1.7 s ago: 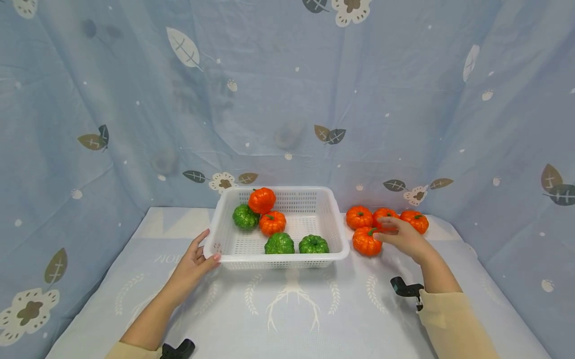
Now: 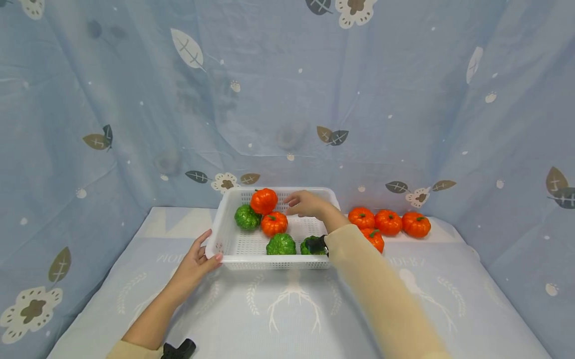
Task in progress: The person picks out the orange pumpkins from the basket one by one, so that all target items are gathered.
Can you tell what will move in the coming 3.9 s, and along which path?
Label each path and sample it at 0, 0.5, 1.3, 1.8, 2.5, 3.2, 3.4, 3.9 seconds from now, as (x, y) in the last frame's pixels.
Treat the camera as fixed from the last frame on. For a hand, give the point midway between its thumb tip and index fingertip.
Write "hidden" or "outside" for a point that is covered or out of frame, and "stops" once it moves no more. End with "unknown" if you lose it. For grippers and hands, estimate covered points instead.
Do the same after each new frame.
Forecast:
orange pumpkin: (274, 224) (274, 224) (275, 224) (286, 224) (309, 216) (346, 220) (361, 224) (394, 232)
right hand: (282, 208) (277, 214) (276, 219) (286, 218) (308, 208) (348, 212) (365, 218) (398, 228)

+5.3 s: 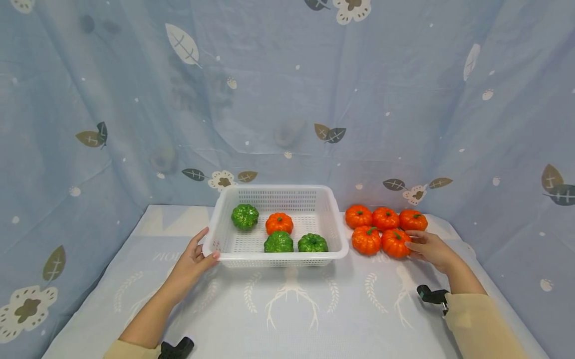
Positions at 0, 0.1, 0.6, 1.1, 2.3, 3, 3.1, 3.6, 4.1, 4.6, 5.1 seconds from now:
right hand: (403, 240) (403, 239) (403, 239) (404, 236) (345, 198) (299, 192) (295, 195) (284, 205) (281, 214) (280, 217) (279, 210)

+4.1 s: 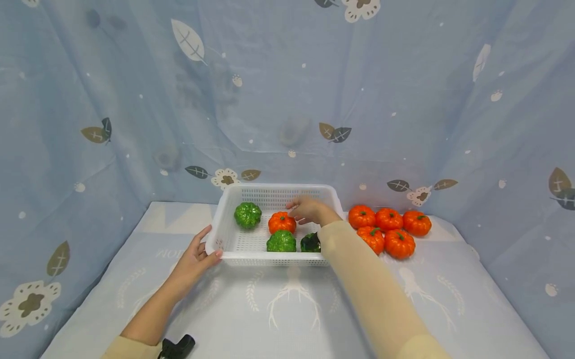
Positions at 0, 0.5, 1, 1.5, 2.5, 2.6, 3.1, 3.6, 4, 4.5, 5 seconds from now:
orange pumpkin: (282, 223) (281, 224) (281, 218) (295, 203) (365, 204) (375, 206) (418, 221) (435, 236) (434, 246) stops
right hand: (284, 213) (283, 215) (282, 209) (297, 193) (372, 193) (382, 196) (424, 213) (445, 230) (445, 240) (443, 243) (440, 243)

